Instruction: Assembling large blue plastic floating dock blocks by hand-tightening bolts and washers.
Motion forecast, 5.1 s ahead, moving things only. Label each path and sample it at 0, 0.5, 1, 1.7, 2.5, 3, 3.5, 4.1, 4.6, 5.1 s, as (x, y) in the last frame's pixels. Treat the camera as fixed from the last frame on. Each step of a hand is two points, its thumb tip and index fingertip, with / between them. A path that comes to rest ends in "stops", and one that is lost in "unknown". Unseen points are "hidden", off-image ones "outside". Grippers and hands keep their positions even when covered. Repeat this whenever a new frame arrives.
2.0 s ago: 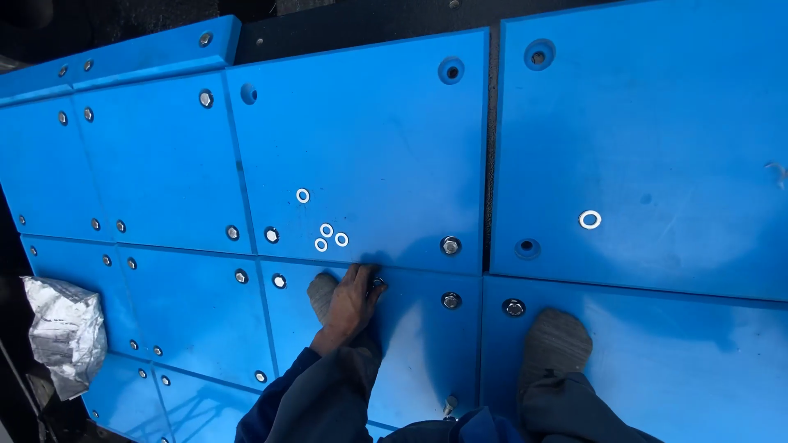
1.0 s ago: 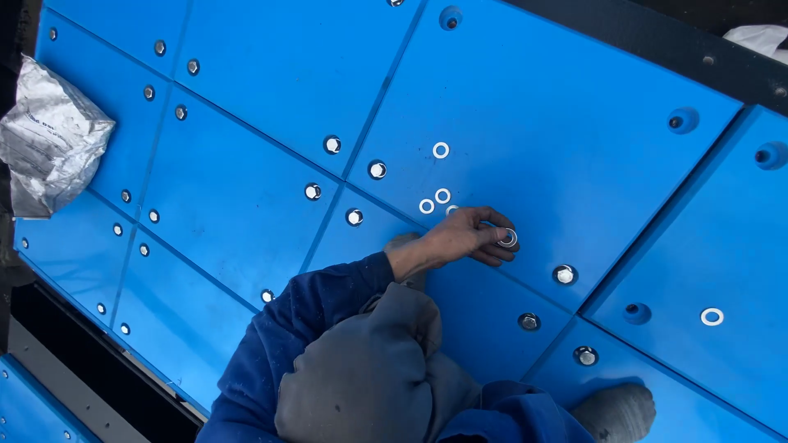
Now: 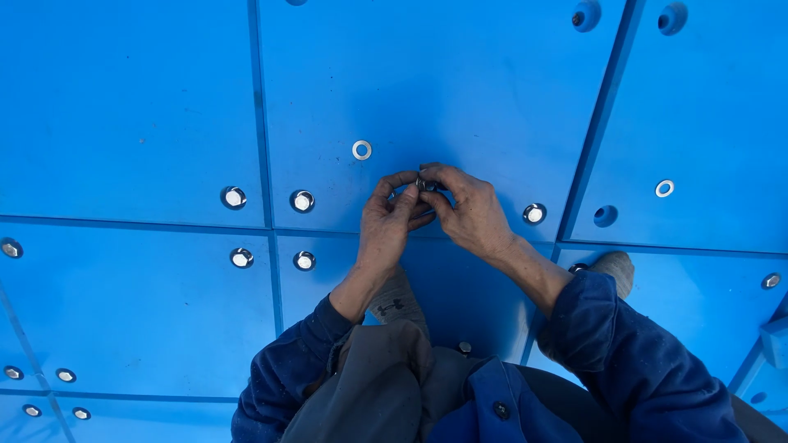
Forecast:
steel hex bolt: (427, 185) outside outside outside outside outside outside outside outside outside
flat steel washer: (420, 183) outside outside hidden hidden hidden hidden hidden hidden hidden
left hand: (410, 189)/(418, 178) (326, 149)/(300, 122) (332, 144)/(315, 115) (290, 7)/outside outside outside outside outside outside outside
right hand: (425, 196)/(424, 177) (570, 5)/outside outside outside outside outside outside outside outside outside

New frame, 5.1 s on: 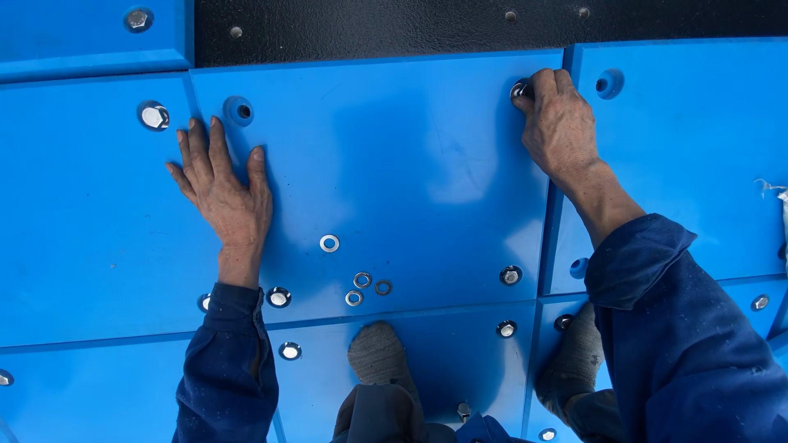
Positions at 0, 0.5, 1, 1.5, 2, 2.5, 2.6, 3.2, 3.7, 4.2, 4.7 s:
steel hex bolt: (522, 90) (527, 77) (525, 75) (519, 71) (517, 62) (527, 85) (531, 92) (558, 124) (531, 117) (500, 183) (506, 199)
flat steel washer: hidden hidden hidden hidden hidden hidden hidden hidden hidden (496, 75) (513, 85)
left hand: (260, 144)/(219, 118) (262, 88)/(228, 55) (261, 88)/(232, 59) (253, 89)/(224, 62) (250, 85)/(219, 58) (274, 137)/(247, 110) (278, 140)/(253, 113) (260, 133)/(250, 116) (239, 146)/(232, 134) (462, 124)/(460, 109) (510, 105)/(504, 93)
right hand: (524, 97)/(539, 89) (519, 85)/(542, 86) (519, 85)/(535, 75) (518, 84)/(528, 65) (505, 65)/(528, 76) (523, 92)/(540, 86) (529, 98)/(541, 86) (563, 139)/(572, 133) (540, 127)/(547, 118) (516, 183)/(515, 175) (520, 202)/(517, 193)

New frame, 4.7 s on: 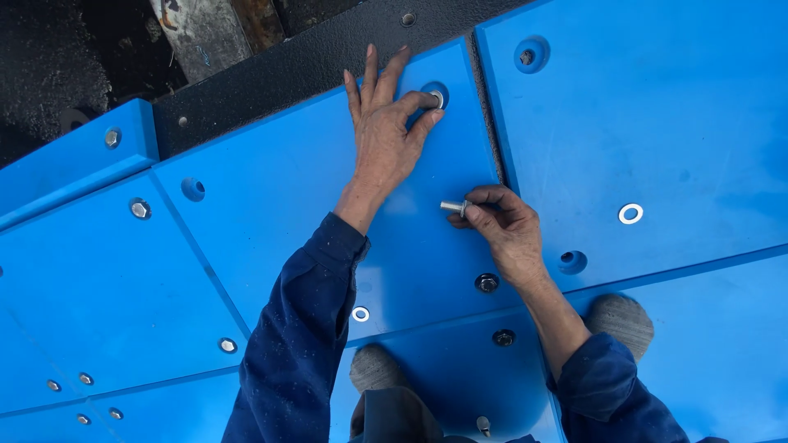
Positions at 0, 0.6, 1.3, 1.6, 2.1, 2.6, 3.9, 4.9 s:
steel hex bolt: (457, 207) (391, 242) (343, 282) (344, 290) (301, 238) (256, 201) (240, 193) (262, 198)
flat steel washer: (436, 100) (383, 241) (328, 293) (327, 299) (264, 263) (211, 232) (185, 258) (185, 258)
left hand: (441, 117)/(435, 106) (386, 250)/(383, 231) (344, 277)/(348, 269) (341, 280)/(349, 275) (268, 264)/(236, 257) (248, 260)/(222, 250) (233, 263)/(203, 255) (249, 257)/(207, 251)
right hand: (470, 208)/(468, 199) (404, 250)/(405, 239) (350, 291)/(347, 283) (351, 296)/(349, 288) (306, 240)/(306, 235) (263, 201)/(257, 199) (250, 199)/(245, 192) (269, 204)/(263, 196)

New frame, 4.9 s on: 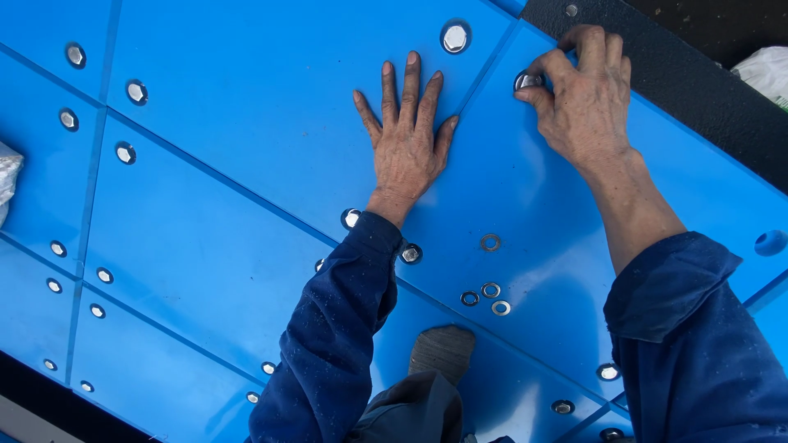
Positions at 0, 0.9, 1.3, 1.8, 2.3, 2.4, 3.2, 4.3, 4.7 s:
steel hex bolt: (528, 82) (519, 83) (516, 84) (517, 91) (518, 92) (519, 93) (514, 95) (553, 99) (553, 99)
left hand: (458, 118)/(441, 74) (451, 114)/(442, 77) (450, 115)/(440, 77) (450, 118)/(442, 79) (455, 116)/(447, 79) (455, 115)/(448, 78) (452, 119)/(443, 83) (434, 292)/(423, 210) (406, 340)/(409, 269)
right hand: (527, 94)/(533, 81) (514, 88)/(537, 88) (518, 94)/(529, 80) (521, 97)/(538, 83) (533, 97)/(535, 74) (533, 101)/(536, 77) (524, 97)/(530, 74) (542, 382)/(598, 350) (557, 434)/(629, 414)

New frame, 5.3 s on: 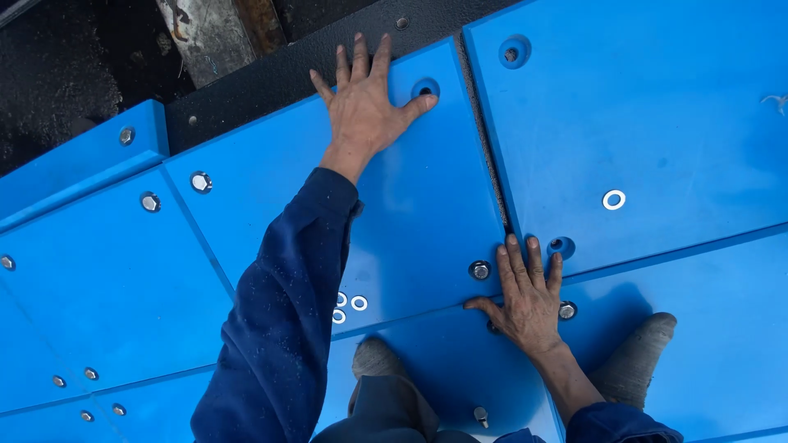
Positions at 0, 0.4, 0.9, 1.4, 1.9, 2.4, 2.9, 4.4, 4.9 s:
flat steel washer: (358, 303) (358, 303) (358, 303) (358, 303) (358, 303) (358, 303) hidden (339, 282) (338, 210)
left hand: (432, 103)/(385, 41) (425, 75)/(395, 22) (392, 62)/(366, 26) (365, 65)/(343, 45) (369, 99)/(359, 64) (394, 307)/(344, 244) (386, 250)/(380, 225) (343, 269)/(347, 269) (348, 206)/(342, 198)
right hand: (467, 306)/(500, 248) (468, 303)/(505, 248) (465, 289)/(501, 234) (465, 219)/(487, 178) (465, 86)/(484, 43) (551, 161)/(556, 121) (738, 280)/(722, 250) unknown

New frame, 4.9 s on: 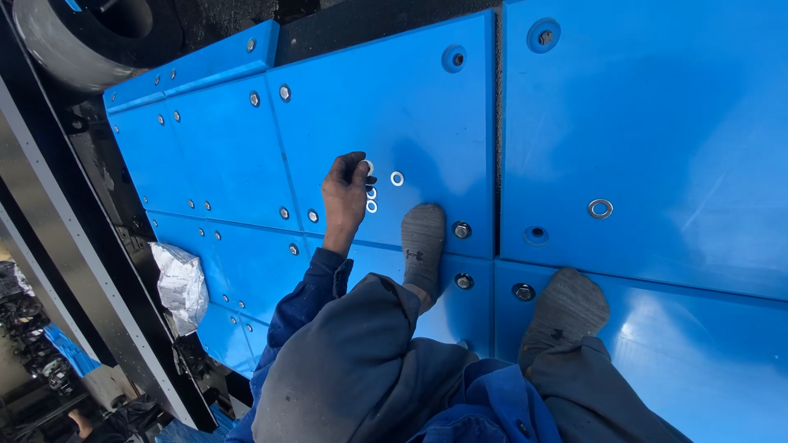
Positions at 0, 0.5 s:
left hand: (366, 166)/(365, 158) (358, 194)/(352, 187)

